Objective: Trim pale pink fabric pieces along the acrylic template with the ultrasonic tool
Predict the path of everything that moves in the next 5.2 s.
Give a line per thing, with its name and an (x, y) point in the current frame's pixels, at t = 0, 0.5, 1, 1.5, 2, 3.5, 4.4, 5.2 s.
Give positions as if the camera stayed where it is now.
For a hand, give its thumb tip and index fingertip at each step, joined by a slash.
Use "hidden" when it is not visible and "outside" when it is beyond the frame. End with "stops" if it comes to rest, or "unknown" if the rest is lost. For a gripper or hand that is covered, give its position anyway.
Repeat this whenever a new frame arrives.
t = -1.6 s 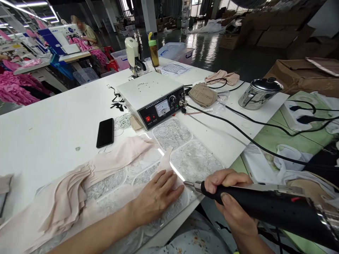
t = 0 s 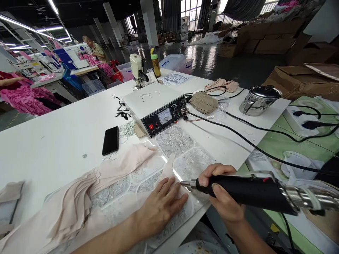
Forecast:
black handheld ultrasonic tool: (248, 193) (263, 205) (267, 209) (266, 205) (252, 197) (250, 196) (256, 200) (244, 190)
right hand: (216, 181)/(217, 177) (224, 193)/(225, 185) (229, 198)/(229, 190) (229, 195)/(228, 186) (217, 186)/(218, 178) (213, 184)/(216, 182) (220, 192)/(221, 186) (211, 179)/(213, 176)

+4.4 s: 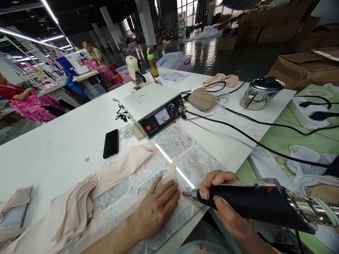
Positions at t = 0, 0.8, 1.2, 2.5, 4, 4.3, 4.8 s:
black handheld ultrasonic tool: (252, 202) (240, 191) (255, 200) (256, 217) (235, 175) stops
pale pink fabric piece: (139, 202) (138, 204) (139, 211) (149, 222) (149, 219) stops
left hand: (174, 202)/(181, 194) (173, 203)/(181, 195) (173, 210)/(181, 204) (171, 202)/(175, 191) (172, 203)/(171, 193) stops
right hand: (216, 193)/(217, 188) (206, 181)/(209, 178) (216, 188)/(217, 183) (217, 205)/(218, 199) (202, 164)/(206, 158) stops

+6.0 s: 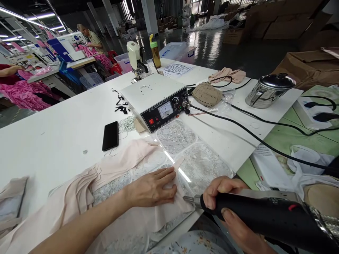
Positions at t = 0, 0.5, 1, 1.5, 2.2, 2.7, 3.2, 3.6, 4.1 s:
black handheld ultrasonic tool: (266, 217) (266, 220) (264, 217) (261, 209) (240, 173) (240, 170) (240, 177) (248, 180) (257, 207)
left hand: (174, 202)/(173, 189) (174, 207)/(177, 188) (173, 206)/(176, 190) (171, 207)/(177, 190) (170, 206)/(177, 189) (170, 206)/(177, 190) (171, 208)/(176, 191) (170, 201)/(175, 190) (177, 184)/(176, 183)
right hand: (223, 203)/(223, 193) (223, 205)/(223, 198) (226, 210)/(224, 200) (226, 202)/(224, 194) (205, 164)/(209, 156) (206, 162)/(209, 155) (209, 170)/(211, 160) (212, 174)/(212, 165) (221, 200)/(219, 190)

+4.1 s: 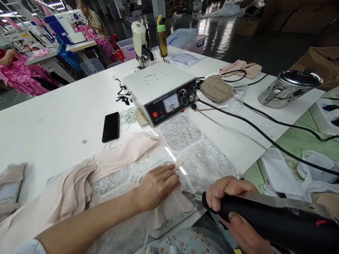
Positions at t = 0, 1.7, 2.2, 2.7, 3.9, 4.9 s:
black handheld ultrasonic tool: (281, 224) hidden (287, 220) (268, 202) (255, 191) (278, 196)
pale pink fabric piece: (151, 214) (151, 206) (150, 206) (150, 206) (150, 205) (145, 209)
left hand: (179, 182)/(179, 182) (181, 185)/(175, 185) (181, 185)/(173, 187) (179, 185)/(174, 186) (178, 186)/(174, 188) (172, 187)/(176, 184)

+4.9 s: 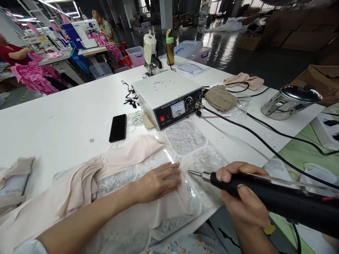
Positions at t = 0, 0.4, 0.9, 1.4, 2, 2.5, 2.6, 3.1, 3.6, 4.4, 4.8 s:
pale pink fabric piece: (151, 208) (149, 212) (147, 205) (149, 201) (140, 201) (98, 238) (103, 226) (104, 232) (63, 210) (48, 206) (48, 206)
pale pink fabric piece: hidden hidden hidden hidden hidden hidden hidden hidden hidden (132, 157) (124, 160)
left hand: (178, 189)/(181, 186) (157, 198)/(157, 190) (148, 193)/(147, 199) (144, 198)/(147, 194) (125, 200)/(124, 204) outside outside outside outside (128, 165)/(128, 159) (124, 164)/(125, 156)
right hand: (238, 179)/(242, 170) (251, 181)/(256, 173) (231, 201)/(227, 186) (180, 179)/(174, 171) (181, 180)/(183, 177) (126, 199)/(117, 208) (130, 206)/(118, 220) (136, 225)/(125, 236) (54, 189)/(67, 186) (148, 159)/(144, 153) (134, 165)/(129, 156)

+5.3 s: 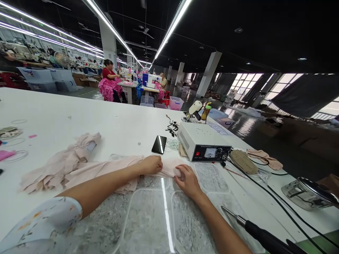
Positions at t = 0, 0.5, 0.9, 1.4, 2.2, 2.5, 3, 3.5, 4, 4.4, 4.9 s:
black handheld ultrasonic tool: (273, 243) (273, 243) (273, 243) (273, 243) (273, 243) (295, 206) (269, 180) (257, 179) (250, 175) stops
pale pink fabric piece: (167, 167) (169, 168) (169, 167) (167, 190) (157, 219) (162, 221) (165, 218) (166, 218) (165, 219) stops
right hand: (178, 176)/(175, 168) (178, 176)/(175, 169) (178, 176)/(175, 168) (192, 187)/(184, 182) (250, 249)/(248, 241) (272, 246)/(285, 238) (283, 232)/(278, 221) (261, 218)/(255, 208) (259, 217)/(253, 208) stops

